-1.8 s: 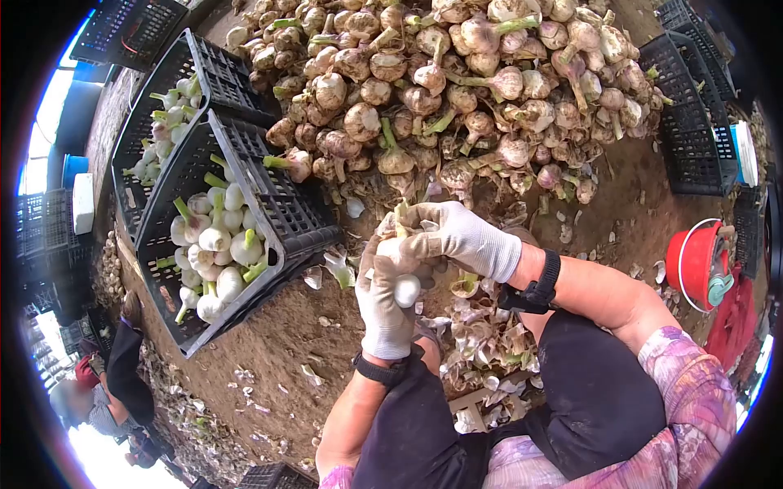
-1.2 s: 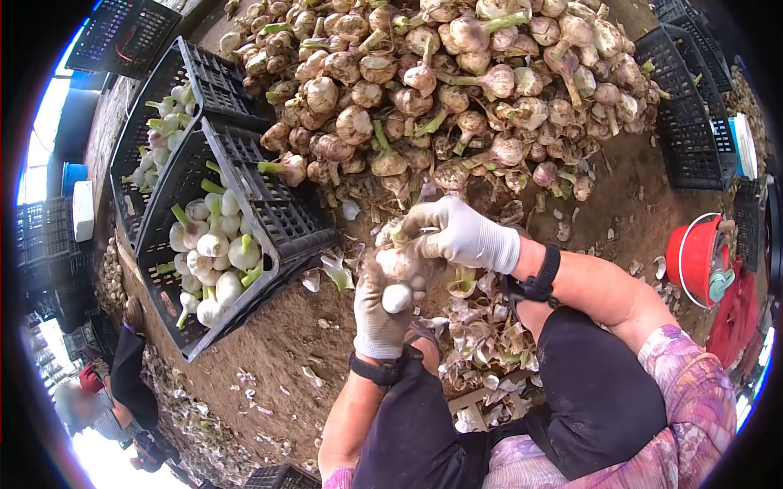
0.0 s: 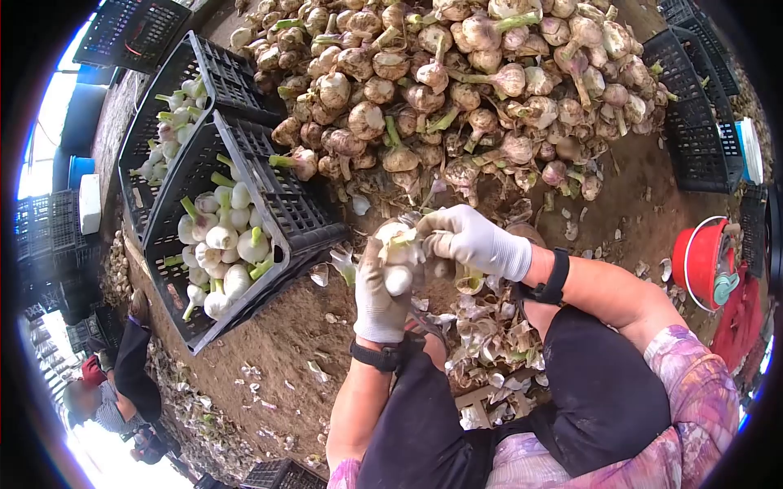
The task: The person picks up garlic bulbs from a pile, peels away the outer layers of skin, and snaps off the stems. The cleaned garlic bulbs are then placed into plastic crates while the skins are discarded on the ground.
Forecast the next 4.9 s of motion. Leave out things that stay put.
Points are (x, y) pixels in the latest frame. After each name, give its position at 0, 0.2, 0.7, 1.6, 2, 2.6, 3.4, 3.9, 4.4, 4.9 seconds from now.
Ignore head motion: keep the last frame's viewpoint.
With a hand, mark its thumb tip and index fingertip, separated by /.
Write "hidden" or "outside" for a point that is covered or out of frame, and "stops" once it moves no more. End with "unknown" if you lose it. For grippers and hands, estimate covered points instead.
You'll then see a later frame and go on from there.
small white garlic bulb: (398, 280) (399, 289) (403, 295) (411, 295) (413, 301) (416, 292) (421, 282) (389, 271) stops
garlic bulb with pale stem: (395, 242) (402, 248) (411, 256) (417, 259) (430, 266) (439, 250) (434, 226) (435, 211) (429, 228) (433, 234)
left hand: (369, 239)/(394, 227) (368, 249)/(407, 231) (386, 266)/(405, 241) (390, 254)/(413, 244) (405, 269)/(424, 241) (448, 260)/(428, 223) (411, 235)/(401, 207) (409, 244)/(407, 231) (418, 243)/(407, 227) (403, 243)/(408, 233)
right hand: (426, 243)/(413, 241) (437, 207)/(428, 209) (437, 266)/(426, 223) (431, 237)/(421, 229) (438, 199)/(429, 206) (441, 222)/(427, 228) (444, 249)/(422, 205) (459, 190)/(425, 216) (428, 253)/(414, 216) (435, 259)/(418, 223)

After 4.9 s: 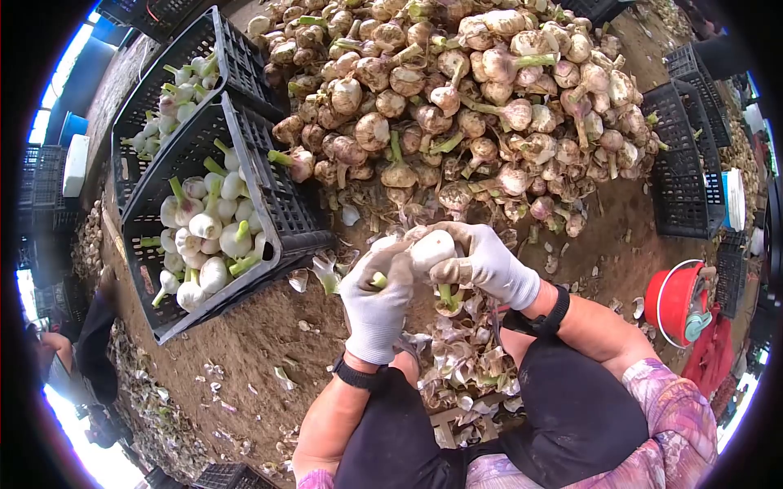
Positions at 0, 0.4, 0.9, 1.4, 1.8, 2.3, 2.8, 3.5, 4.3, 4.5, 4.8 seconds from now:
small white garlic bulb: (380, 281) (377, 288) (307, 286) hidden hidden hidden hidden hidden hidden hidden hidden
garlic bulb with pale stem: (432, 251) (442, 255) (310, 225) hidden hidden hidden hidden hidden hidden hidden hidden
garlic bulb with green stem: (399, 174) (399, 174) (399, 174) (399, 174) (404, 176) (438, 245) (419, 232) (398, 253) (394, 284) (388, 270) (381, 274)
left hand: (401, 256)/(406, 247) (372, 253)/(378, 249) (270, 217)/(299, 212) (303, 134)/(320, 135) (424, 186)/(389, 172) (462, 254)/(435, 222) (395, 220)/(406, 211) (376, 256)/(390, 232) (395, 300)/(384, 253) (396, 290)/(378, 245) (364, 266)/(369, 239)
right hand: (433, 275)/(416, 239) (459, 280)/(421, 230) (460, 243)/(452, 205) (472, 232)/(461, 214) (461, 234)/(456, 218) (449, 230)/(442, 231) (445, 225)/(436, 219) (431, 233)/(422, 231) (407, 270)/(399, 260) (411, 269)/(400, 255) (404, 265)/(399, 254)

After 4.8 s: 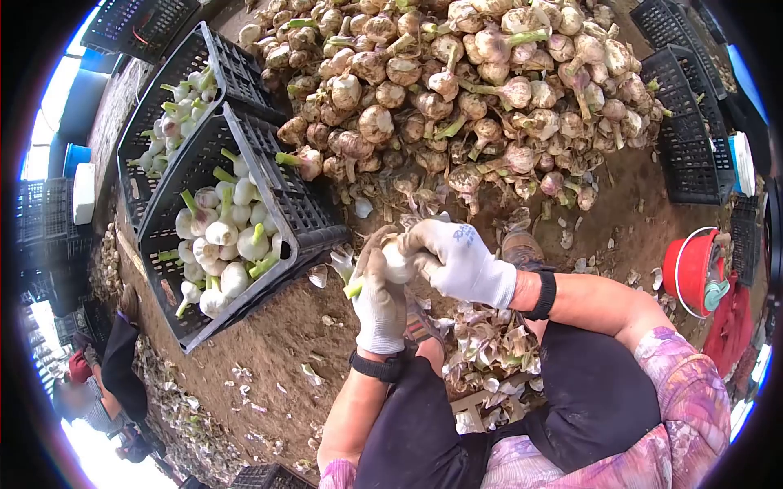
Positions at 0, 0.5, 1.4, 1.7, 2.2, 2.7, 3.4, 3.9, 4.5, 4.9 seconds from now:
garlic bulb with green stem: (396, 262) (391, 278) (413, 280) (403, 279) (419, 293) (430, 304) (419, 278) (430, 290) (421, 292) (415, 285)
garlic bulb with thin stem: (465, 177) hidden hidden hidden (410, 243) (427, 269) (431, 251) (418, 259) (418, 260) (405, 251)
left hand: (379, 256)/(383, 229) (374, 263)/(374, 228) (402, 257)/(398, 241) (397, 252)/(390, 235) (397, 253)/(413, 249) (428, 275)/(427, 251) (453, 265)/(411, 218) (415, 262)/(406, 222) (399, 263)/(407, 216) (400, 252)/(394, 214)
right hand: (419, 251)/(412, 241) (467, 230)/(461, 210) (424, 206)/(412, 190) (416, 198)/(404, 181) (417, 235)/(421, 237) (447, 214)/(447, 213) (431, 237)/(432, 241) (436, 230)/(427, 233) (427, 240)/(421, 245) (419, 230)/(413, 229)

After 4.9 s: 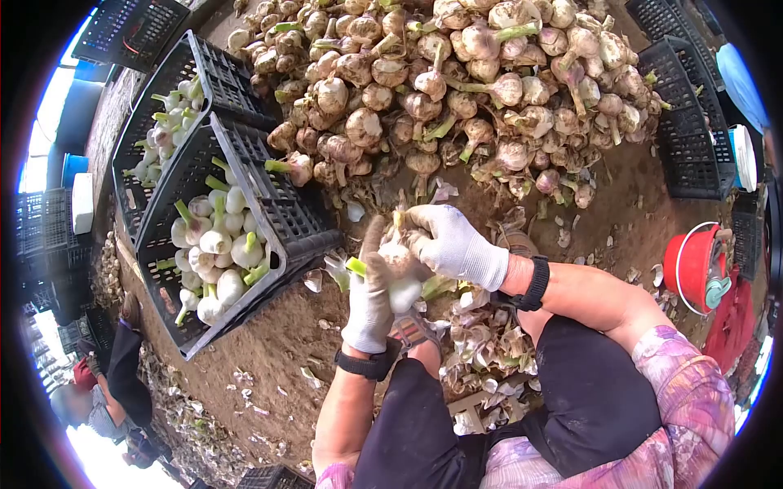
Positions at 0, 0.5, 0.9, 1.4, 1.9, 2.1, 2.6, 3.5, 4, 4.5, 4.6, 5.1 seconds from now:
garlic bulb with green stem: (403, 293) (390, 277) (401, 271) (417, 317) (394, 288) (411, 299) (425, 306) (385, 289) (123, 159) hidden hidden hidden
garlic bulb with thin stem: (394, 258) (382, 240) (376, 239) (433, 280) (426, 256) (434, 260) (427, 235) (377, 250) (115, 142) hidden hidden hidden
left hand: (385, 263)/(382, 221) (347, 234)/(388, 230) (369, 234)/(377, 219) (426, 285)/(438, 259) (414, 263)/(403, 250) (418, 267)/(416, 260) (426, 276)/(427, 276) (351, 246)/(375, 221) (116, 150)/(136, 141) (453, 181)/(451, 171) (452, 188)/(452, 179) (430, 236)/(434, 222)
right hand: (407, 237)/(402, 235) (410, 227)/(403, 225) (408, 242)/(399, 244) (412, 198)/(406, 196) (433, 280)/(418, 245) (442, 282)/(428, 246) (438, 241)/(417, 223) (442, 203)/(438, 175) (425, 227)/(412, 199) (460, 169)/(417, 170) (463, 173)/(418, 175) (454, 227)/(402, 230)

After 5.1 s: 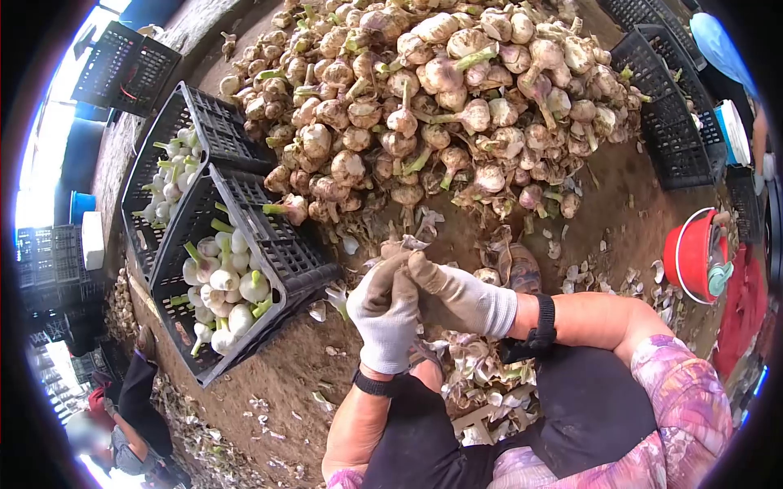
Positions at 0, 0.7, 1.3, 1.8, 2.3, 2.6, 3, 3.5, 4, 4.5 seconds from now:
large garlic bulb: hidden hidden (416, 271) (414, 280) (400, 255) (396, 266) (396, 301) (401, 283) (399, 286) (367, 294)
left hand: (402, 268)/(406, 254) (409, 287)/(403, 283) (447, 277)/(393, 238) (442, 284)/(382, 248) (376, 273)/(380, 248) (419, 281)/(376, 247) (376, 295)/(386, 264) (418, 290)/(381, 254) (370, 264)/(392, 258) (336, 280)/(369, 267)
right hand: (419, 259)/(379, 264) (484, 310)/(464, 285) (420, 247)/(415, 230) (425, 267)/(417, 266) (421, 269)/(406, 260) (420, 290)/(407, 288) (459, 275)/(448, 256) (416, 278)/(413, 267) (408, 296)/(407, 289) (430, 282)/(425, 254)

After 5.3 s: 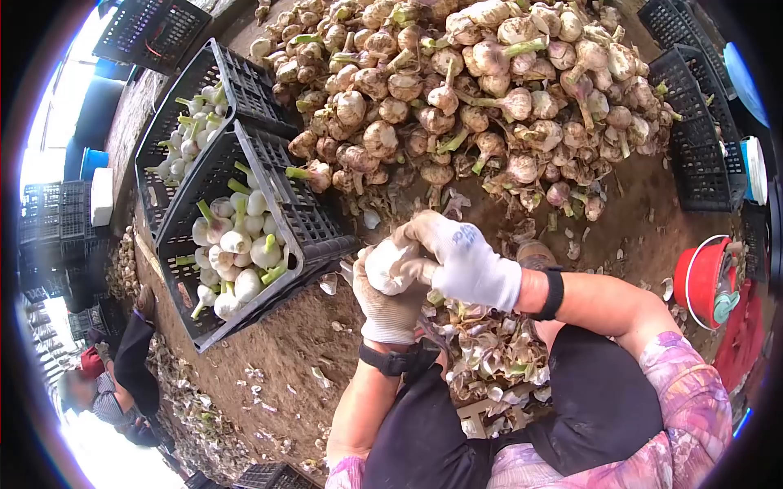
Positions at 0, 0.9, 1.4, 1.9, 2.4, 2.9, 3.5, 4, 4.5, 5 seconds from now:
large garlic bulb: (389, 268) (216, 264) (248, 273) stops
garlic bulb with ragged stem: (437, 172) (429, 207) (421, 239) (421, 267) (415, 268) (389, 259) (396, 263) (385, 252) (411, 288) (415, 243)
left hand: (358, 251)/(394, 232) (200, 271)/(230, 230) (439, 266)/(416, 230) (445, 277)/(410, 246) (441, 277)/(395, 237) (375, 256)/(388, 244) (369, 265)/(388, 237) (366, 266)/(385, 239) (383, 293)/(410, 255) (402, 267)/(397, 234)
right hand: (405, 271)/(403, 238) (439, 210)/(424, 200) (425, 241)/(419, 233) (423, 252)/(426, 251) (425, 250)/(414, 244) (423, 259)/(412, 253) (419, 242)/(415, 239) (413, 271)/(405, 273) (458, 169)/(442, 171) (431, 238)/(424, 231)

